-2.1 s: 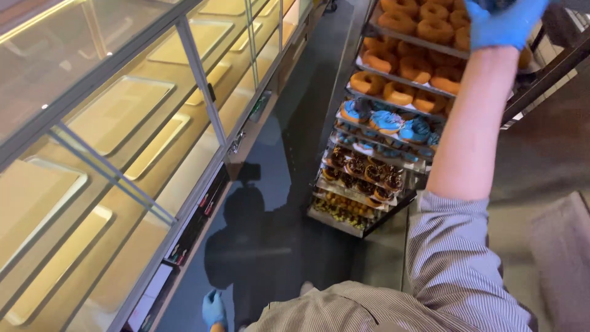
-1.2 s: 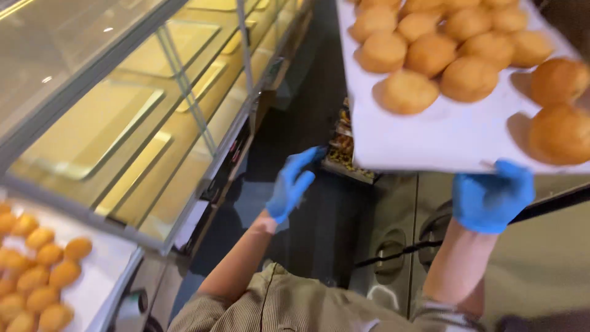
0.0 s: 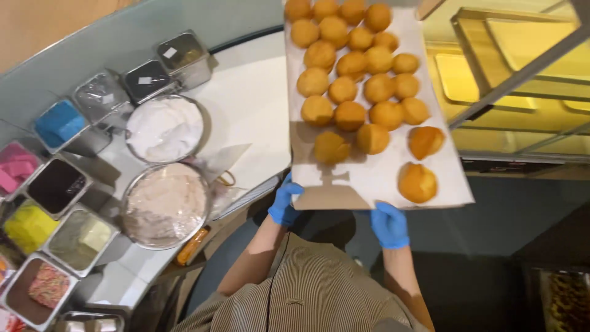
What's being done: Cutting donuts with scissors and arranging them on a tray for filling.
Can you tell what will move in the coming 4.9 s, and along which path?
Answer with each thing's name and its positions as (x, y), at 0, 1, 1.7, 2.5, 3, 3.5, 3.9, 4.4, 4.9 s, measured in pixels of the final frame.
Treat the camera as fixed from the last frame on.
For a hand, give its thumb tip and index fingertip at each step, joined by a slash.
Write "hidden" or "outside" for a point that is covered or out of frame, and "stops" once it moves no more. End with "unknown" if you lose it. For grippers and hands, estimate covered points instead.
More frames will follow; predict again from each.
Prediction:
paper-lined tray of donuts: (369, 97) (276, 85) (282, 76) (241, 78) stops
gold-handled scissors: (221, 179) (221, 179) (221, 179) (221, 179) (192, 162) (200, 163) (216, 148) (230, 144) (216, 142)
clear plastic piping bag: (226, 166) (226, 166) (226, 166) (218, 131) (226, 124) (226, 124) (217, 129) (214, 135) (204, 148)
left hand: (297, 191)/(311, 168) (247, 170)/(262, 168) (250, 160)/(243, 156) (231, 190)/(232, 190) (234, 183)/(240, 184) (237, 179)/(233, 175) (222, 154)/(211, 148) (225, 159)/(220, 148) (210, 174)/(207, 167)
right hand: (380, 205)/(375, 194) (319, 182)/(314, 178) (367, 147)/(365, 141) (229, 130)/(231, 115) (222, 152)/(229, 150) (235, 158)/(233, 133) (261, 149)/(256, 134) (278, 149)/(268, 135) (275, 146)/(263, 127)

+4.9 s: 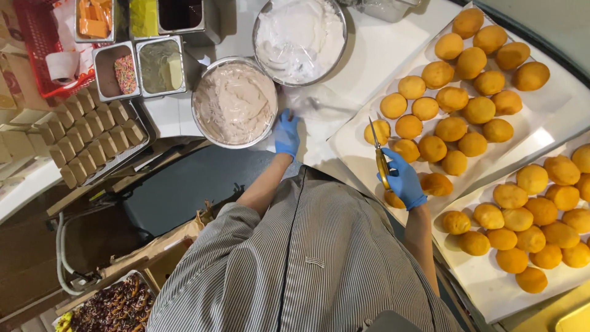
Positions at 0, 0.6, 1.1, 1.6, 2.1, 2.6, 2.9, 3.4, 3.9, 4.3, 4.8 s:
gold-handled scissors: (380, 155) (374, 152) (376, 148) (390, 155) (395, 156) (415, 167) (403, 173) (377, 176) (375, 172) (406, 190) (430, 226)
clear plastic piping bag: (315, 106) (313, 115) (368, 38) (361, 39) (370, 37) (370, 48) (367, 67) (395, 46) stops
metal spoon: (327, 107) (327, 107) (327, 107) (327, 107) (327, 107) (327, 107) (327, 107) (327, 107) (327, 107) (346, 80) (384, 86)
pink cloth: hidden hidden (295, 125) (286, 127) (285, 132) (285, 132) (285, 132) (285, 132) (313, 117) (321, 131) (321, 131)
left hand: (294, 128)/(298, 120) (309, 123)/(302, 111) (363, 82)/(361, 58) (307, 139)/(297, 127) (375, 53)/(376, 33) (359, 75)/(367, 57) (360, 106)/(363, 82) (297, 107)/(285, 94) (313, 134)/(307, 122) (349, 109)/(347, 97) (366, 99)/(369, 96)
right hand: (378, 176)/(384, 151) (375, 172)/(379, 146) (381, 172)/(386, 145) (392, 175)/(402, 150) (397, 176)/(409, 150) (408, 189)/(419, 165) (403, 191)/(413, 164) (396, 187)/(404, 161) (388, 192)/(398, 163) (396, 218)/(414, 194) (400, 245)/(420, 234)

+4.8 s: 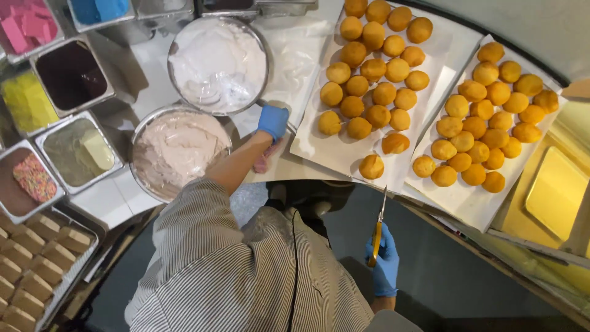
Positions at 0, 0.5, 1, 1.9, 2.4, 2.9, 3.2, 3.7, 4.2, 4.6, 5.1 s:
gold-handled scissors: (379, 227) (379, 213) (402, 219) (429, 265) (438, 265) (402, 251) (414, 266) (413, 248) (436, 245) (442, 244) (442, 236)
metal spoon: (281, 120) (275, 75) (261, 105) stops
pink cloth: (265, 159) (265, 159) (250, 136) (338, 176) stops
round golden donut: (423, 166) (423, 166) (423, 166) (423, 166) (396, 181) (478, 173) (535, 178) outside outside outside outside
left hand: (281, 121)/(282, 118) (288, 91)/(290, 90) (260, 139)/(257, 134) (373, 181)/(385, 165) (360, 175)/(377, 167) (416, 184)/(426, 148) (445, 191)/(459, 149) (459, 204)/(483, 163) (474, 201)/(503, 162) (469, 215)/(504, 187) (459, 208)/(486, 172)
right hand: (369, 245)/(381, 225) (371, 236)/(383, 213) (377, 234)/(393, 211) (416, 261)/(417, 256) (441, 273)/(422, 253) (390, 244)/(398, 248) (398, 272)/(406, 264) (410, 261)/(405, 242) (434, 260)/(417, 234) (441, 242)/(425, 230) (432, 235)/(432, 229)

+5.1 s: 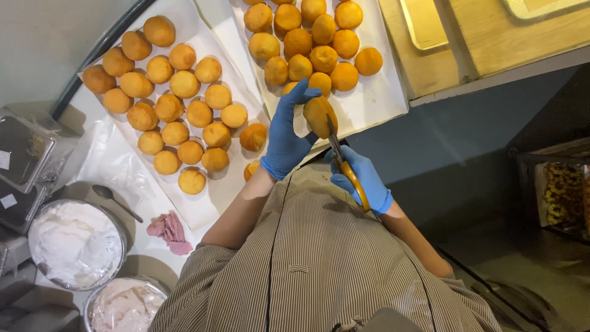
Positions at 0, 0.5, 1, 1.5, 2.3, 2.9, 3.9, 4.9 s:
gold-handled scissors: (341, 161) (346, 161) (363, 152) (353, 157) (357, 154) (360, 156) (353, 159) (352, 160)
round golden donut: (320, 116) (312, 123) (302, 131) stops
round golden donut: (307, 119) (307, 119) (321, 112) (344, 84) (332, 107) (346, 119) stops
round golden donut: (290, 90) (290, 90) (290, 90) (290, 90) (290, 90) (289, 92) (277, 112) (330, 88)
left hand: (328, 128)/(306, 84) (300, 133)/(306, 110) (314, 118)/(321, 100) (340, 111)/(324, 68) (318, 120)/(323, 93) (309, 118)/(310, 100) (274, 124)/(281, 107) (336, 112)/(318, 73)
right hand: (330, 170)/(329, 162) (340, 171)/(341, 170) (361, 156)/(356, 161) (350, 172)/(342, 160) (346, 158)/(353, 161) (351, 160)/(354, 166) (343, 164)/(346, 169) (343, 171)/(338, 157)

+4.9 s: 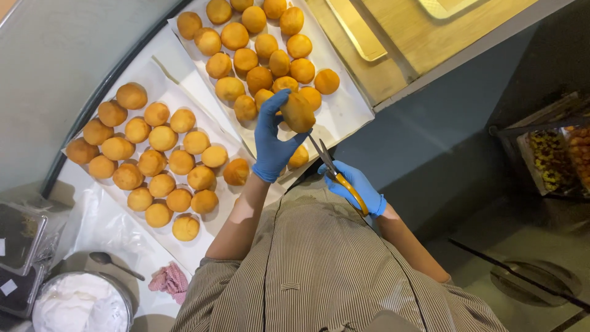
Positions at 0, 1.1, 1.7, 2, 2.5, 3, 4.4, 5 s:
gold-handled scissors: (335, 173) (345, 156) (340, 157) (338, 156) (337, 151) (360, 155) (344, 144) (339, 147)
round golden donut: (297, 112) hidden (261, 127) stops
round golden donut: (286, 109) (286, 109) (304, 94) (317, 110) (316, 116) (315, 131) stops
round golden donut: (311, 98) (311, 98) (311, 98) (311, 98) (311, 98) (312, 89) (326, 103) (324, 111)
left hand: (311, 131)/(287, 98) (282, 128)/(274, 102) (311, 113)/(294, 83) (324, 129)/(311, 96) (315, 127)/(293, 85) (310, 102)/(317, 87) (332, 123)/(311, 81) (310, 122)/(323, 98)
right hand: (328, 185)/(321, 172) (333, 162)/(341, 165) (334, 169)/(328, 161) (332, 168)/(324, 159) (327, 161)/(328, 162) (350, 160)/(352, 162) (332, 154)/(335, 147) (328, 155)/(336, 158)

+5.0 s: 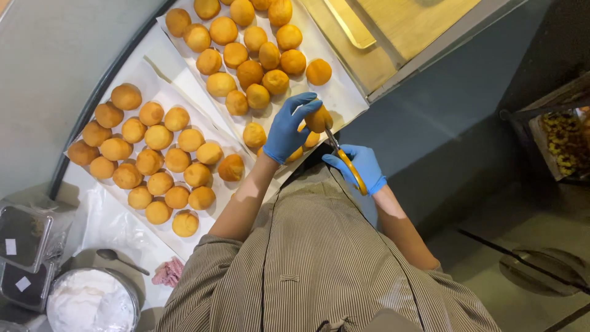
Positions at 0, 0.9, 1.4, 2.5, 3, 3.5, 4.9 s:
gold-handled scissors: (337, 150) (360, 175) (348, 160) (374, 160) (343, 155) (330, 150) (331, 155)
round golden donut: (317, 117) hidden hidden (331, 114) stops
round golden donut: (318, 72) (325, 99) (334, 122) (350, 97) stops
round golden donut: (257, 97) (257, 97) (257, 97) (257, 97) (282, 90) (308, 118) (279, 116)
round golden donut: (236, 102) (236, 102) (236, 102) (236, 102) (236, 102) (236, 102) (290, 95)
left hand: (307, 126)/(317, 102) (328, 114)/(319, 84) (337, 136)/(328, 106) (330, 95)/(326, 82) (296, 104)/(278, 73) (322, 136)/(302, 94) (300, 112)/(282, 75)
right hand: (326, 159)/(334, 162) (350, 179)/(347, 170) (338, 167)/(332, 157) (360, 162)/(364, 168) (335, 160)/(331, 151) (318, 158)/(316, 145) (322, 167)/(316, 149)

